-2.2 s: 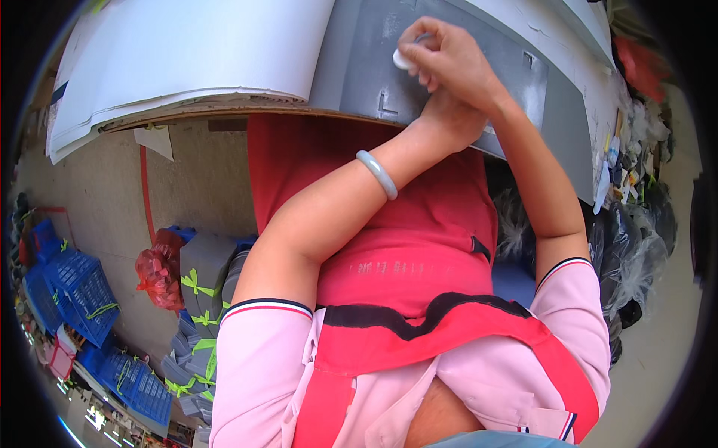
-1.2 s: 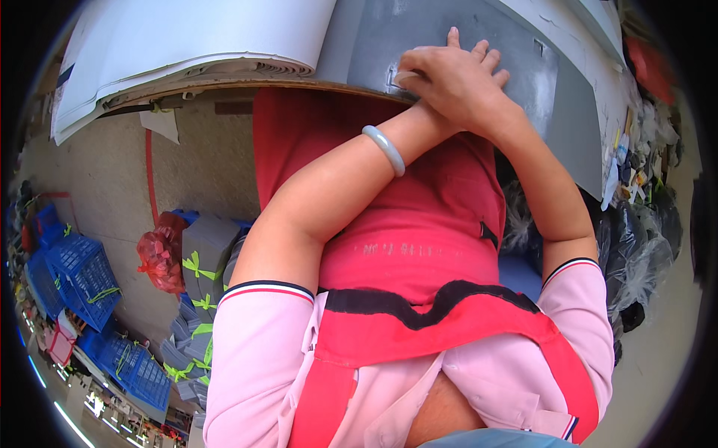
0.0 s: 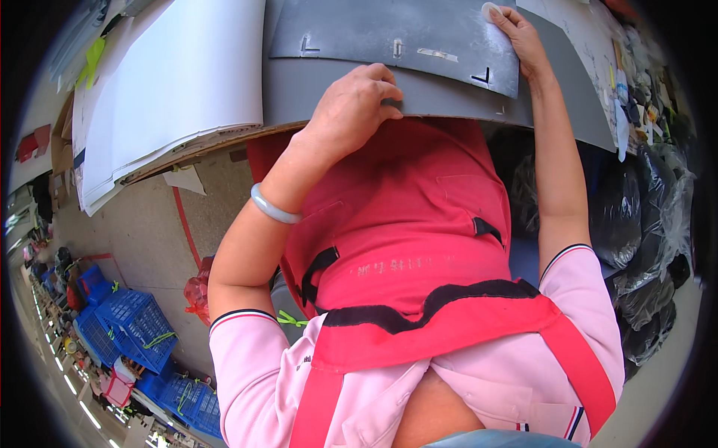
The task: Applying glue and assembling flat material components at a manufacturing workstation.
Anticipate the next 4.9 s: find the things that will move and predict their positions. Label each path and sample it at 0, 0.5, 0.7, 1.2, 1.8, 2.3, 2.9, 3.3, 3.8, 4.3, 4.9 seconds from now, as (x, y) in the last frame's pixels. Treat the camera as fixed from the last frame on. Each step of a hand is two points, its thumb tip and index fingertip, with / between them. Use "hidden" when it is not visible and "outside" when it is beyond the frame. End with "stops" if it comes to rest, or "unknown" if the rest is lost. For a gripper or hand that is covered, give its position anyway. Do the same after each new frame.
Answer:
gray slotted marking template: (395, 25) (393, 30) (396, 29) (394, 33) (398, 32) (396, 35) (396, 34) (395, 36) (396, 37) (393, 35) (417, 21)
gray sheet with white backing: (438, 96) (432, 98) (434, 98) (355, 91) (358, 90) (358, 91) (355, 88) (355, 89) (355, 88) (352, 89) (451, 98)
left hand: (394, 112)/(394, 98) (408, 108)/(396, 97) (408, 107)/(398, 97) (447, 109)/(445, 104) (455, 110)/(447, 99) (460, 110)/(450, 99) (447, 103)/(445, 98) (443, 98)/(447, 94) (444, 108)/(443, 101) (441, 110)/(435, 110) (409, 106)/(423, 98)

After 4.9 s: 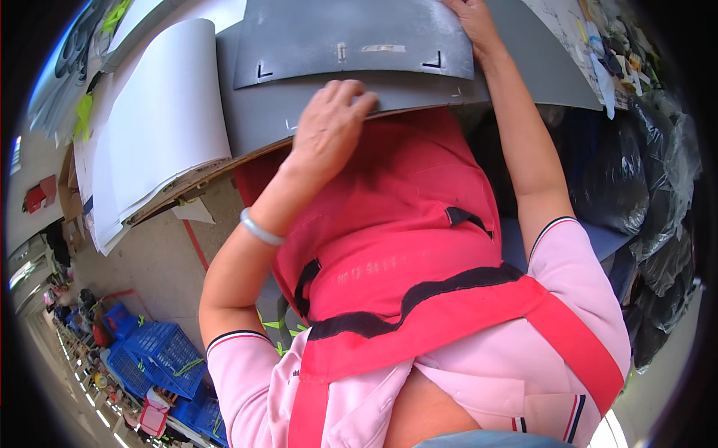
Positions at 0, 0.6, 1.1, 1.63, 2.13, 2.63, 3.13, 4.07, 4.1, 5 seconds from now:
round white chalk: hidden (482, 21) (506, 31) (479, 13) (442, 6) (444, 6) (447, 11) (447, 13) (456, 13) (449, 91)
gray slotted marking template: (353, 27) (349, 44) (410, 36) (393, 37) (356, 44) (362, 55) (365, 59) (367, 57) (375, 53) (363, 65)
gray sheet with white backing: (404, 92) (541, 45) (163, 93) (168, 131) stops
left hand: (360, 111)/(372, 99) (451, 35)/(447, 20) (73, 147)/(80, 147) (102, 208)/(90, 229) (297, 115)/(284, 104) (302, 133)/(297, 121) (303, 133)/(299, 126) (325, 123)/(317, 118) (344, 115)/(336, 110) (387, 63)/(390, 48)
right hand: outside (485, 21)/(478, 20) (503, 29)/(493, 26) (475, 12)/(469, 12) (438, 5)/(443, 9) (444, 8)/(453, 16) (450, 13)/(460, 19) (445, 14)/(451, 17) (447, 14)/(452, 16) (452, 93)/(452, 87)

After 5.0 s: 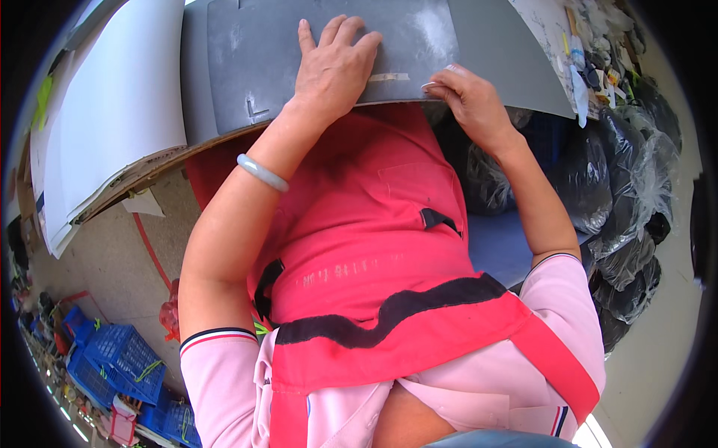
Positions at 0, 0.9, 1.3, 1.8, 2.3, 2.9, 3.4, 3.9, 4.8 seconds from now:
round white chalk: (431, 87) outside outside outside outside outside (265, 39) (273, 110) (449, 11)
left hand: (368, 51)/(374, 35) (373, 59)/(375, 36) (374, 58)/(377, 35) (377, 57)/(377, 36) (382, 60)/(380, 35) (387, 58)/(383, 33) (391, 49)/(384, 27) (386, 57)/(380, 32) (383, 52)/(383, 32)
right hand: (434, 89)/(434, 83) outside outside outside outside outside (259, 31)/(267, 31) (261, 104)/(267, 97) (443, 7)/(450, 8)

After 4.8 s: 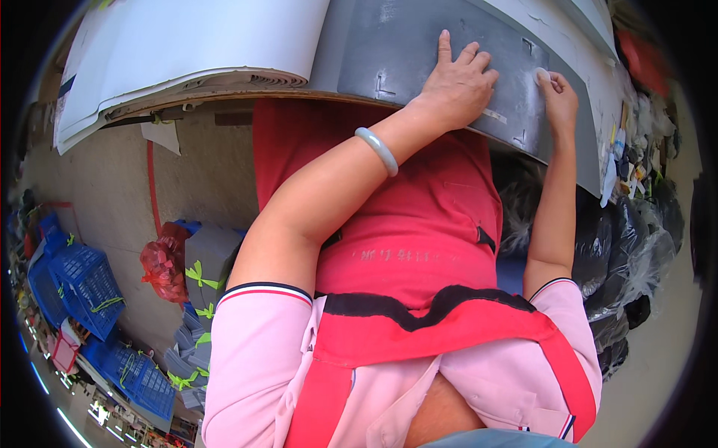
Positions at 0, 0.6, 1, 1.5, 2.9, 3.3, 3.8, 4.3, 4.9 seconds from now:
round white chalk: (541, 76) (545, 53) (529, 53) (545, 48) (543, 59) (534, 60) (538, 67) stops
gray slotted marking template: (438, 58) (453, 40) (441, 39) (456, 30) (438, 49) (436, 56) (437, 61) (434, 61) (432, 57)
gray sheet with white backing: (585, 140) (585, 140) (456, 108) (413, 88) (192, 30) (219, 11) stops
left hand: (487, 89)/(492, 72) (472, 144)/(482, 129) (429, 108)/(431, 99) (508, 137)/(513, 134) (97, 77)/(74, 95) (391, 100)/(390, 85) (384, 102)/(383, 90) (385, 102)/(379, 94) (482, 105)/(477, 99)
right hand: (538, 71)/(541, 73) (543, 57)/(537, 55) (531, 50)/(526, 53) (561, 62)/(556, 59) (549, 67)/(543, 67) (533, 61)/(530, 64) (536, 69)/(535, 75) stops

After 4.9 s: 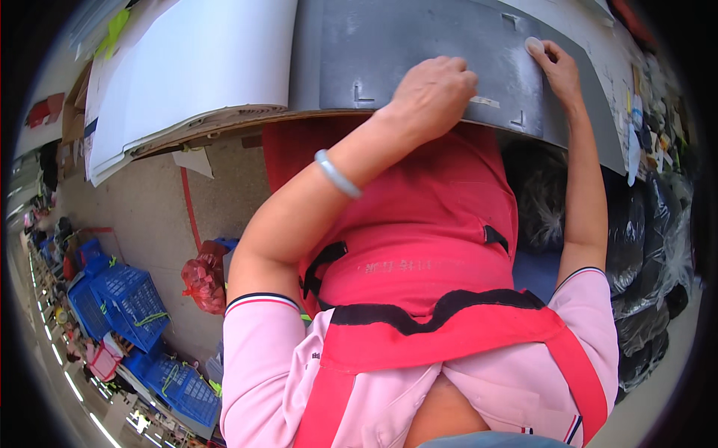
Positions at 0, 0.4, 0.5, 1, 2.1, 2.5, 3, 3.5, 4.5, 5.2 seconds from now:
round white chalk: (533, 46) (532, 74) (527, 98) (521, 116) (506, 12) (519, 19) outside outside (375, 83) (366, 90)
left hand: (472, 92)/(466, 87) (473, 74)/(474, 65) (472, 73)/(478, 60) (472, 72)/(480, 57) (476, 79)/(481, 58) (477, 79)/(480, 58) (480, 81)/(483, 58) (487, 80)/(486, 55) stops
right hand: (533, 48)/(535, 48) (536, 71)/(531, 72) (529, 96)/(526, 95) (523, 119)/(524, 113) (506, 12)/(509, 14) (521, 14)/(519, 14) outside outside (371, 72)/(377, 74) (365, 94)/(370, 83)

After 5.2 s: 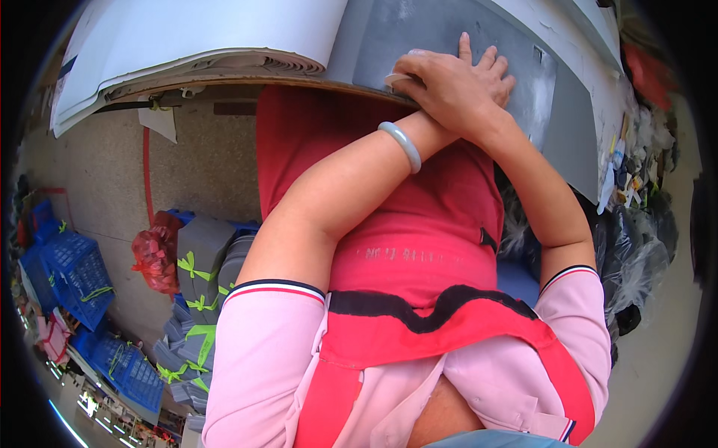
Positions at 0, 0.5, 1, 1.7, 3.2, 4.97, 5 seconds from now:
round white chalk: (394, 80) (546, 84) (555, 77) (542, 62) (566, 116) (543, 83) (542, 83)
gray slotted marking template: (443, 34) (443, 34) (476, 60) (470, 45) (490, 69) (475, 73) (474, 72)
gray sheet with white backing: (572, 129) (572, 129) (572, 129) (461, 107) outside outside outside
left hand: (500, 97)/(503, 77) (499, 93)/(505, 77) (504, 142)/(517, 133) (418, 98)/(434, 94) unknown
right hand: (393, 83)/(398, 74) (539, 76)/(542, 79) (550, 76)/(545, 73) (539, 62)/(534, 63) (559, 111)/(554, 102) (541, 84)/(540, 85) (541, 84)/(540, 85)

